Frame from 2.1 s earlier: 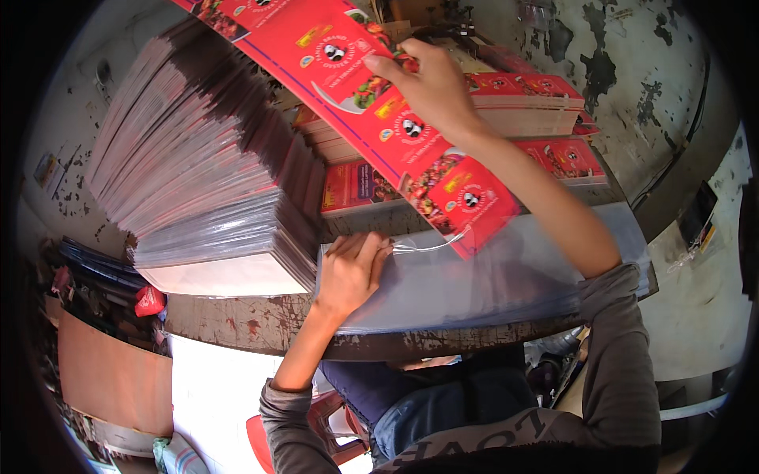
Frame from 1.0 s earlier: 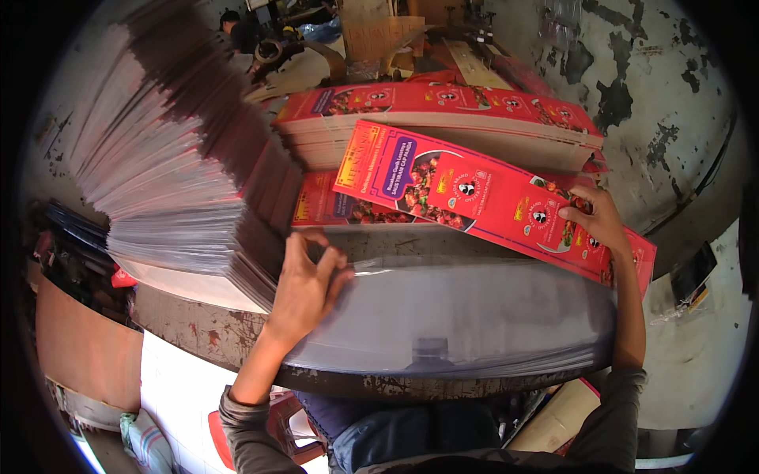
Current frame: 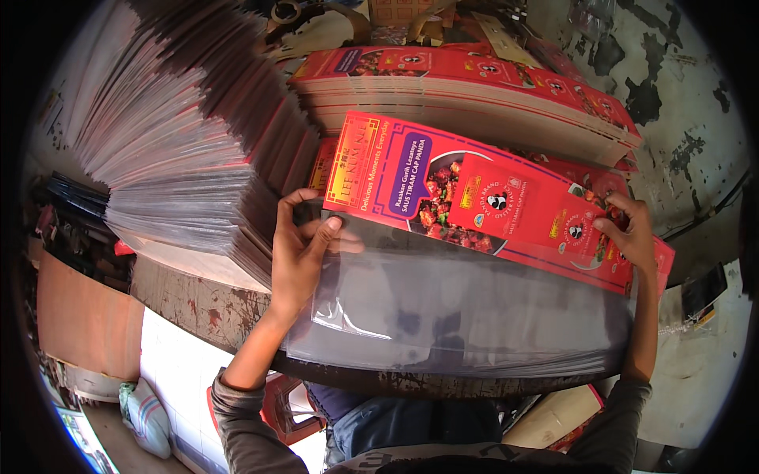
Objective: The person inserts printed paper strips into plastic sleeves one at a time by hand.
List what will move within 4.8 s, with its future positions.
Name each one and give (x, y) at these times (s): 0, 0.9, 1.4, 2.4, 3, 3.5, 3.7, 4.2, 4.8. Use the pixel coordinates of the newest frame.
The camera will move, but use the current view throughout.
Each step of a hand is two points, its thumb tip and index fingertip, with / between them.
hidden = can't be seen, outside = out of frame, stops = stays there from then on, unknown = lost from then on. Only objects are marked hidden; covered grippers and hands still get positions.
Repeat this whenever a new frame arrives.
red printed paper strip: (522, 211) (530, 209) (524, 213) (527, 214) (510, 251) (484, 271) (484, 271) (481, 259) (481, 257)
left hand: (334, 215)/(318, 195) (330, 207)/(322, 197) (327, 209)/(321, 201) (331, 208)/(329, 200) (326, 212)/(326, 199) (404, 309)/(408, 229) (399, 302)/(398, 225) (393, 331)/(392, 233) (396, 305)/(386, 213)
right hand: (594, 223)/(601, 207) (600, 222)/(614, 209) (598, 223)/(616, 214) (599, 224)/(618, 217) (577, 246)/(596, 235) (539, 269)/(551, 221) (524, 302)/(551, 234) (530, 285)/(554, 223) (526, 304)/(554, 223)

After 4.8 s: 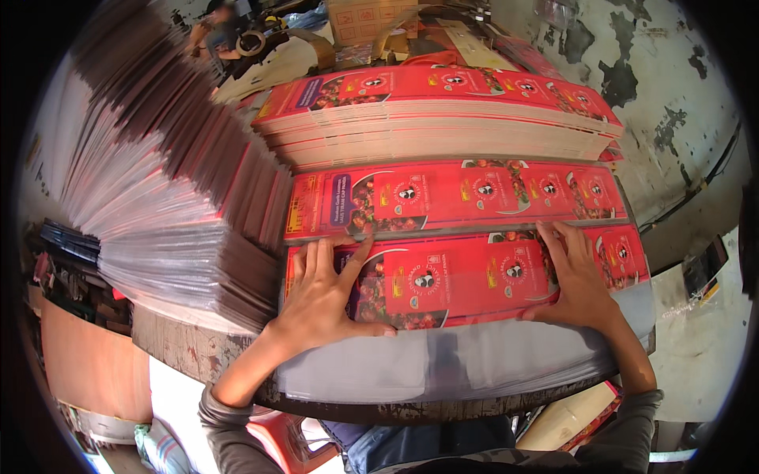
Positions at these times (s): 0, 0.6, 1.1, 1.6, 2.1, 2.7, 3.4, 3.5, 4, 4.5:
red printed paper strip: (468, 277) (471, 304) (469, 306) (473, 311) (473, 312) (474, 280) (462, 196) (479, 207) stops
clear plastic sleeve: (468, 318) (468, 318) (468, 315) (473, 316) (473, 312) (474, 277) (462, 196) (479, 207) stops
left hand: (388, 335)/(367, 245) (372, 332)/(357, 268) (375, 336)/(363, 273) (349, 299)/(339, 284) (348, 293)/(338, 287) (358, 314)/(340, 237) (377, 319)/(372, 262) stops
right hand: (522, 316)/(541, 230) (539, 322)/(553, 257) (526, 325)/(543, 259) (534, 298)/(554, 274) (540, 286)/(553, 277) (546, 208)/(556, 202) (467, 237)/(473, 188) (463, 211)/(467, 160) (482, 110)/(483, 93) (467, 83)/(472, 57)

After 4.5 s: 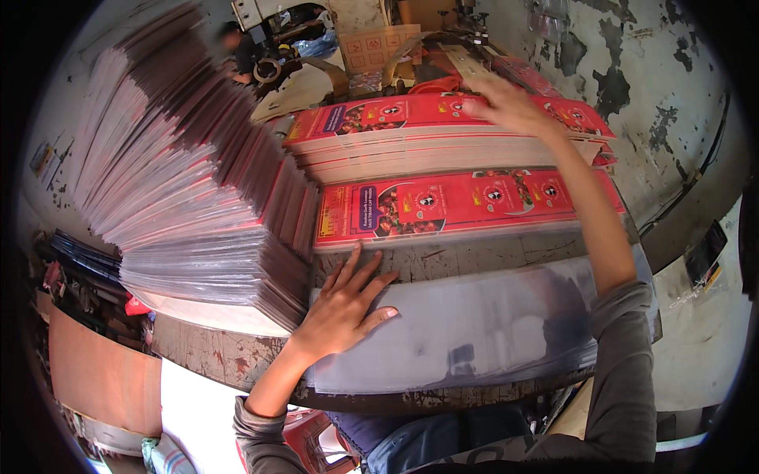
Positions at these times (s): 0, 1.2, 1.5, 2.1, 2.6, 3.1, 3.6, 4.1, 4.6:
red printed paper strip: (427, 110) (540, 98) (614, 148) (424, 57) (407, 68) (344, 83) (473, 175) (519, 205) (528, 87)
clear plastic sleeve: (472, 329) (472, 329) (494, 328) (472, 331) (474, 329) (480, 337) (489, 330) (488, 324) (483, 331)
left hand: (397, 315)/(390, 274) (387, 317)/(366, 279) (384, 308)/(371, 283) (368, 302)/(367, 300) (373, 304)/(372, 292) (365, 301)/(363, 298) (350, 285)/(348, 282) (380, 303)/(362, 293) (401, 319)/(397, 316)
right hand: (465, 107)/(468, 84) (535, 159)/(563, 83) (566, 38)/(586, 32) outside outside (335, 66)/(377, 34) (525, 189)/(524, 135) (551, 211)/(568, 185) outside

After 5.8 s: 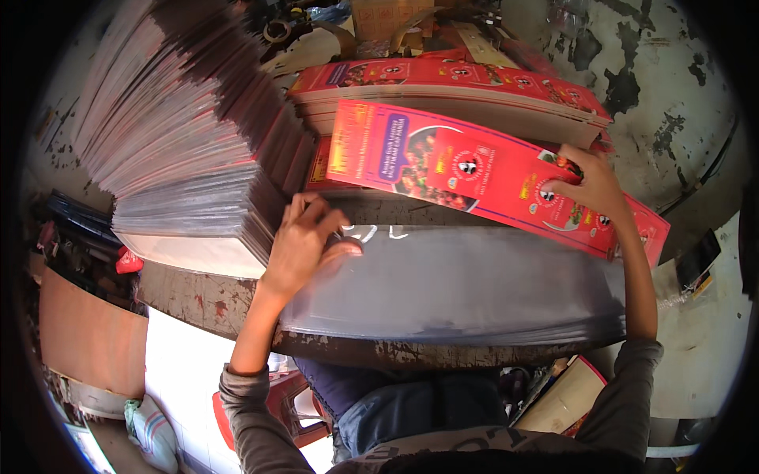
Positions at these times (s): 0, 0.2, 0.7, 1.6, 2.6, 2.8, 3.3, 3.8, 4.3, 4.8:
red printed paper strip: (504, 178) (505, 186) (491, 200) (487, 197) (499, 202) (499, 201) (496, 203) (499, 201) (500, 204) (482, 235)
clear plastic sleeve: (463, 282) (456, 282) (448, 280) (440, 281) (443, 282) (441, 278) (442, 279) (443, 275) (444, 277) (456, 276)
left hand: (356, 242)/(342, 222) (353, 234)/(344, 226) (327, 214)/(305, 191) (337, 217)/(315, 200) (327, 204)/(311, 199) (322, 203)/(310, 199) (336, 221)/(317, 194) (340, 221)/(313, 187) (338, 219)/(314, 188) (342, 231)/(314, 180)
right hand: (544, 188)/(566, 168) (544, 195)/(563, 175) (534, 209)/(552, 184) (518, 196)/(536, 173) (530, 201)/(549, 177) (529, 201)/(548, 179) (526, 204)/(547, 182) (528, 202)/(549, 183) (532, 205)/(549, 182) (505, 229)/(520, 209)

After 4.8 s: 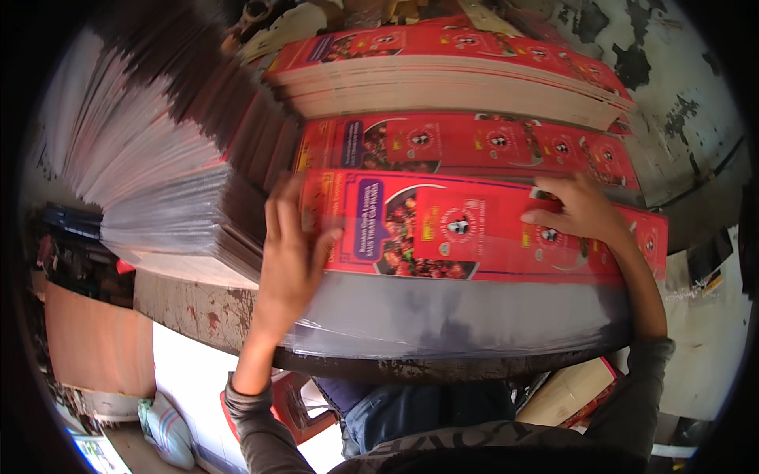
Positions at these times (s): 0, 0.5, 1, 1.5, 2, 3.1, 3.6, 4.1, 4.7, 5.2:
red printed paper strip: (498, 231) (471, 240) (469, 259) (471, 293) (470, 276) (473, 286) (490, 230) (467, 146) (454, 143) (457, 139)
clear plastic sleeve: (468, 278) (476, 284) (472, 287) (471, 298) (469, 285) (473, 286) (490, 230) (467, 146) (454, 143) (457, 139)
left hand: (337, 230)/(301, 173) (384, 310)/(382, 229) (378, 305)/(374, 214) (371, 289)/(365, 238) (368, 321)/(363, 226) (364, 252)/(347, 241) (349, 180)/(340, 176) (400, 193)/(395, 138) stops
right hand: (522, 221)/(537, 198) (579, 275)/(592, 205) (603, 251)/(624, 210) (608, 241)/(630, 243) (574, 273)/(598, 234) (555, 279)/(577, 242) (588, 172)/(600, 173) (574, 100)/(574, 103) (616, 129)/(612, 149) (506, 81)/(513, 47)

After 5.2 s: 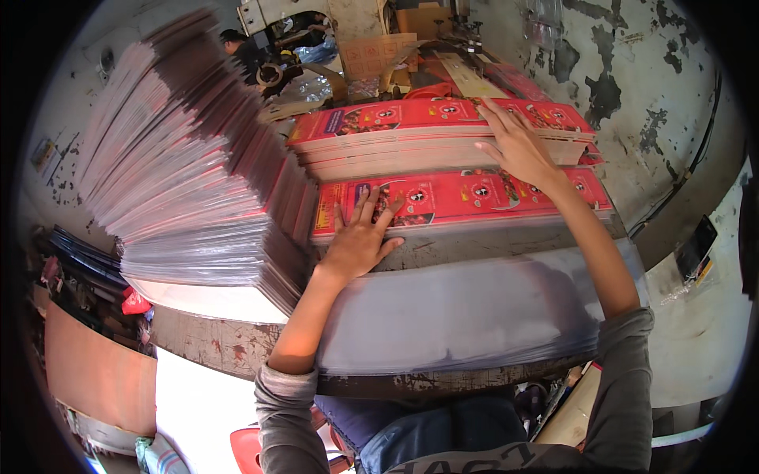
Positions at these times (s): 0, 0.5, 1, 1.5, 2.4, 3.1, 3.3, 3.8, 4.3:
red printed paper strip: (417, 113) (424, 114) (439, 113) (602, 118) (400, 87) (494, 210) (503, 232) (485, 257) (495, 252)
clear plastic sleeve: (468, 312) (468, 312) (468, 312) (468, 312) (456, 314) (462, 317) (464, 316) (452, 317) (455, 316)
left hand: (401, 240)/(398, 198) (390, 241)/(385, 200) (383, 328)/(361, 279) (379, 317)/(354, 269) (357, 294)/(366, 286) (338, 271)/(320, 274) (338, 278)/(315, 274) (311, 288)/(287, 263) (304, 282)/(292, 261)
right hand: (485, 139)/(488, 108) (479, 139)/(493, 116) (495, 152)/(490, 98) (594, 89)/(575, 84) (402, 38)/(433, 22) (560, 222)/(561, 186) (562, 248)/(563, 211) (555, 265)/(555, 226) (568, 249)/(570, 212)

